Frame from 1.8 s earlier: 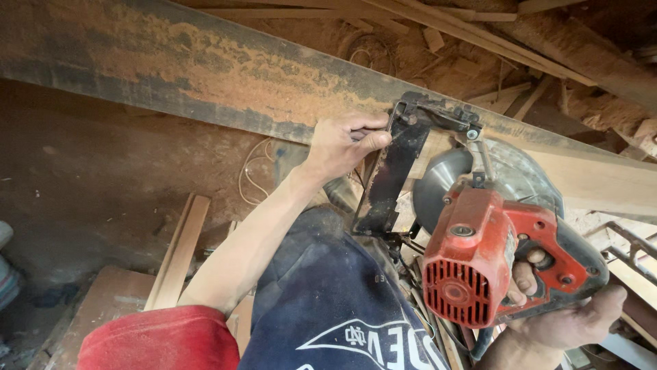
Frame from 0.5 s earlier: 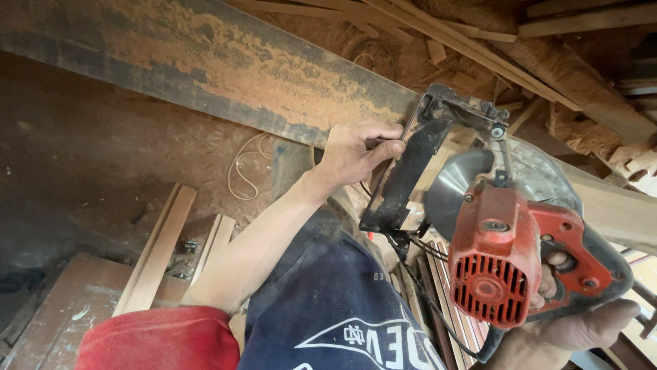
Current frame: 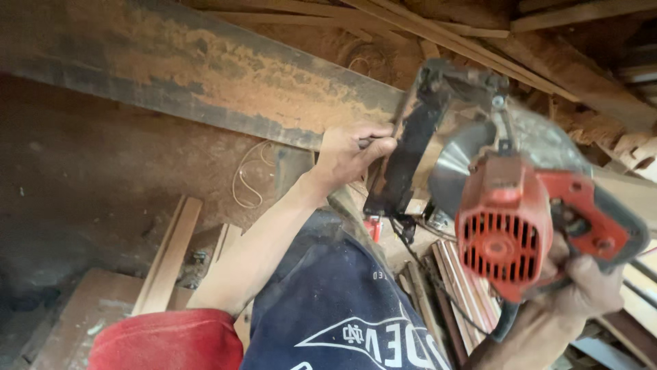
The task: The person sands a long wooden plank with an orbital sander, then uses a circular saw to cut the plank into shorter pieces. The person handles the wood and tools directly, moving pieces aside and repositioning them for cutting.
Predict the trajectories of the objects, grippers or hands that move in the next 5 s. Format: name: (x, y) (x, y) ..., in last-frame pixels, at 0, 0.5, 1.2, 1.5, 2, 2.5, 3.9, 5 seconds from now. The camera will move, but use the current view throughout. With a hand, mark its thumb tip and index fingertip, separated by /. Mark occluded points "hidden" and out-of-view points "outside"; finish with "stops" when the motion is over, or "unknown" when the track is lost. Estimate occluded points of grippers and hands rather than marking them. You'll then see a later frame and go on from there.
red circular saw: (503, 200) (650, 237) (639, 301) (621, 291) (521, 275) (502, 257) (497, 249) (495, 254)
long pale wooden plank: (621, 195) (621, 195) outside (631, 211) (546, 218) (513, 208) (493, 187) (488, 199)
left hand: (392, 146)/(390, 134) (423, 148)/(422, 137) (502, 153)/(562, 131) (454, 162)/(517, 139) (416, 180)/(429, 132) (418, 187)/(427, 135) (413, 183)/(421, 143) (407, 189)/(414, 151)
right hand: (581, 260)/(573, 226) outside (621, 319)/(620, 315) (604, 332)/(609, 315) (612, 325)/(545, 290) (606, 305)/(537, 286) (605, 307)/(535, 291) (601, 307)/(531, 290)

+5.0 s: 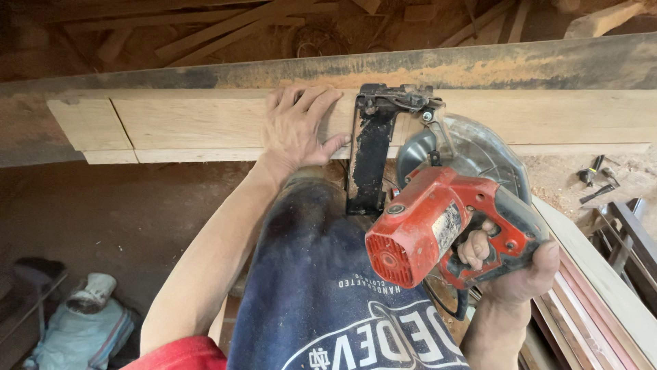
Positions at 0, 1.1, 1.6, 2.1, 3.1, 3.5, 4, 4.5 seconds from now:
red circular saw: (443, 197) (446, 191) (448, 191) (448, 191) (450, 187) (447, 187) (449, 173) (497, 95)
long pale wooden plank: (351, 123) (347, 130) (347, 130) (347, 132) (350, 139) (348, 141) (346, 141) (355, 122)
left hand: (343, 137)/(337, 91) (345, 145)/(337, 100) (345, 147)/(337, 105) (343, 149)/(337, 109) (346, 150)/(338, 112) (345, 152)/(336, 114) (344, 151)/(335, 112) (335, 116)/(332, 89)
right hand: (565, 247)/(491, 236) (565, 251)/(495, 234) (566, 253)/(497, 234) (569, 255)/(497, 232) (572, 247)/(502, 231) (534, 241)/(501, 226) (501, 231)/(500, 202) (550, 151)/(534, 130)

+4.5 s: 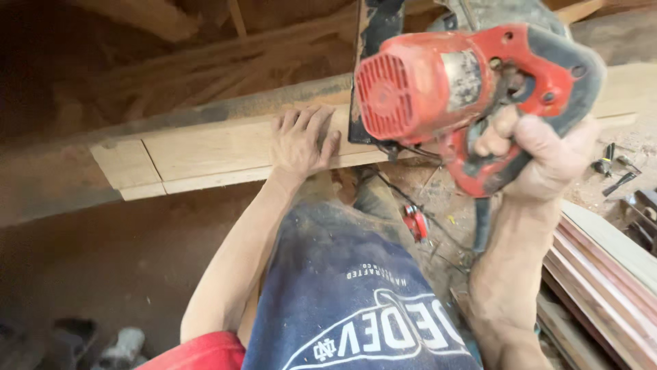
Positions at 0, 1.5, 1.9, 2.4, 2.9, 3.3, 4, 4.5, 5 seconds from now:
red circular saw: (472, 82) outside outside (610, 142) (557, 151) (557, 154) (558, 151) (554, 151) (552, 155)
long pale wooden plank: (354, 134) outside (525, 29) (500, 32) (430, 70) (429, 74) (428, 77) stops
left hand: (335, 131)/(328, 107) (596, 56)/outside (527, 65)/outside (449, 78)/outside (430, 106)/(414, 18) (424, 109)/(410, 27) (426, 107)/(409, 36) (425, 107)/(409, 40) (426, 107)/(411, 42)
right hand: (530, 122)/(515, 107) outside (642, 228)/(654, 212) (630, 198)/(624, 174) outside/(614, 176) outside/(621, 184) outside/(623, 184) outside/(618, 184) outside/(618, 187)

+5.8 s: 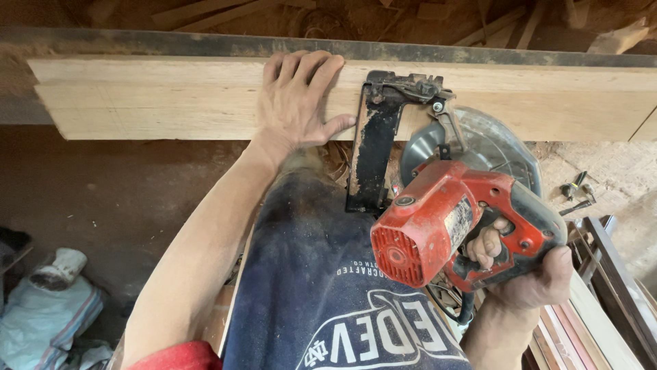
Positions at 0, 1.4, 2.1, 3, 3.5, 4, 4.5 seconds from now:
red circular saw: (455, 193) (456, 189) (457, 190) (454, 185) (482, 181) (616, 198) (470, 297)
long pale wooden plank: (351, 102) (353, 113) (353, 119) (352, 124) (368, 139) (448, 132) (460, 135)
left hand: (352, 121)/(336, 59) (348, 130)/(335, 76) (348, 137)/(336, 85) (348, 140)/(335, 92) (362, 148)/(350, 100) (384, 118)/(380, 86) (174, 101)/(153, 90)
right hand: (569, 257)/(502, 237) (566, 260)/(504, 234) (566, 262)/(506, 234) (509, 256)/(504, 227) (537, 236)/(537, 192) (627, 260)/(628, 239) (459, 315)/(473, 304)

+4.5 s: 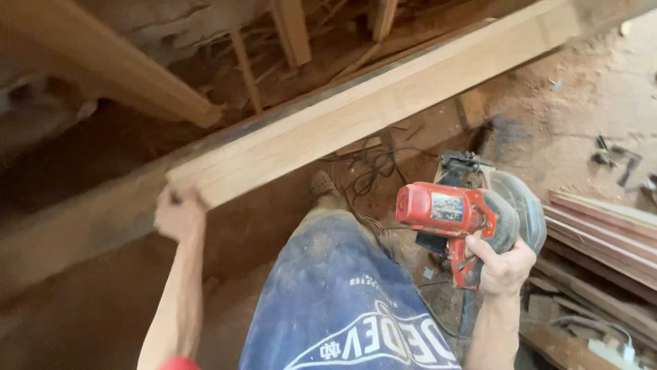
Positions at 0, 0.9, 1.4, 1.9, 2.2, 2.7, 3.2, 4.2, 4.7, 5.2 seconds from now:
red circular saw: (472, 214) (281, 224) (291, 210) stops
long pale wooden plank: (375, 101) (260, 126) (209, 131) stops
left hand: (193, 182)/(179, 183) (222, 179)/(227, 163) (231, 188)/(222, 165) (233, 188)/(225, 170) (232, 189)/(226, 172) (231, 188)/(225, 173) (232, 188)/(227, 176) (233, 194)/(231, 183) (233, 196)/(231, 185) (236, 199)/(234, 189)
right hand: (473, 235)/(482, 220) (316, 244)/(314, 217) (353, 197)/(336, 223) (348, 198)/(333, 222) (350, 198)/(334, 222) (357, 204)/(339, 226) (357, 205)/(339, 226) (358, 218)/(345, 226) (347, 227)/(339, 225) (343, 223)/(338, 223)

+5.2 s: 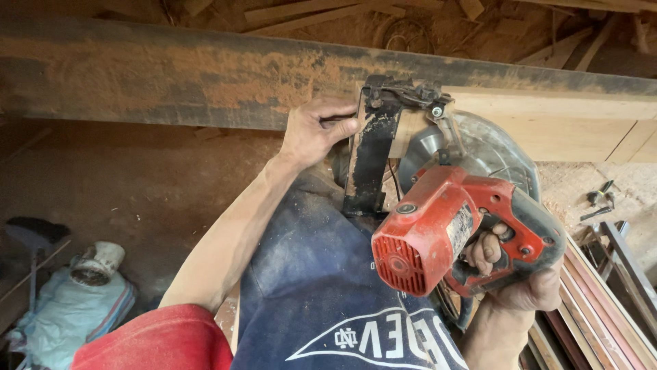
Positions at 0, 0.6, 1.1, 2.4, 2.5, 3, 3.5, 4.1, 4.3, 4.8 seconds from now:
red circular saw: (455, 197) (452, 196) (453, 196) (527, 102) (531, 148) (442, 246) (390, 218) (368, 197) stops
long pale wooden plank: (529, 123) (529, 123) (529, 123) (529, 123) (529, 123) (529, 123) hidden hidden hidden outside
left hand: (357, 126)/(354, 107) (357, 133)/(354, 116) (355, 137)/(353, 122) (370, 56)/(372, 62) (378, 61)/(374, 69) (416, 160)/(401, 150) (378, 194)/(371, 185) (364, 180)/(359, 174) (389, 171)/(391, 166) (421, 108)/(472, 32)
right hand: (552, 275)/(501, 240) (526, 278)/(503, 237) (518, 275)/(503, 238) (579, 154)/(582, 140) (558, 197)/(562, 186) (439, 248)/(448, 245) (388, 217)/(392, 212) (363, 187)/(364, 187) (372, 182)/(374, 184) (464, 108)/(466, 107)

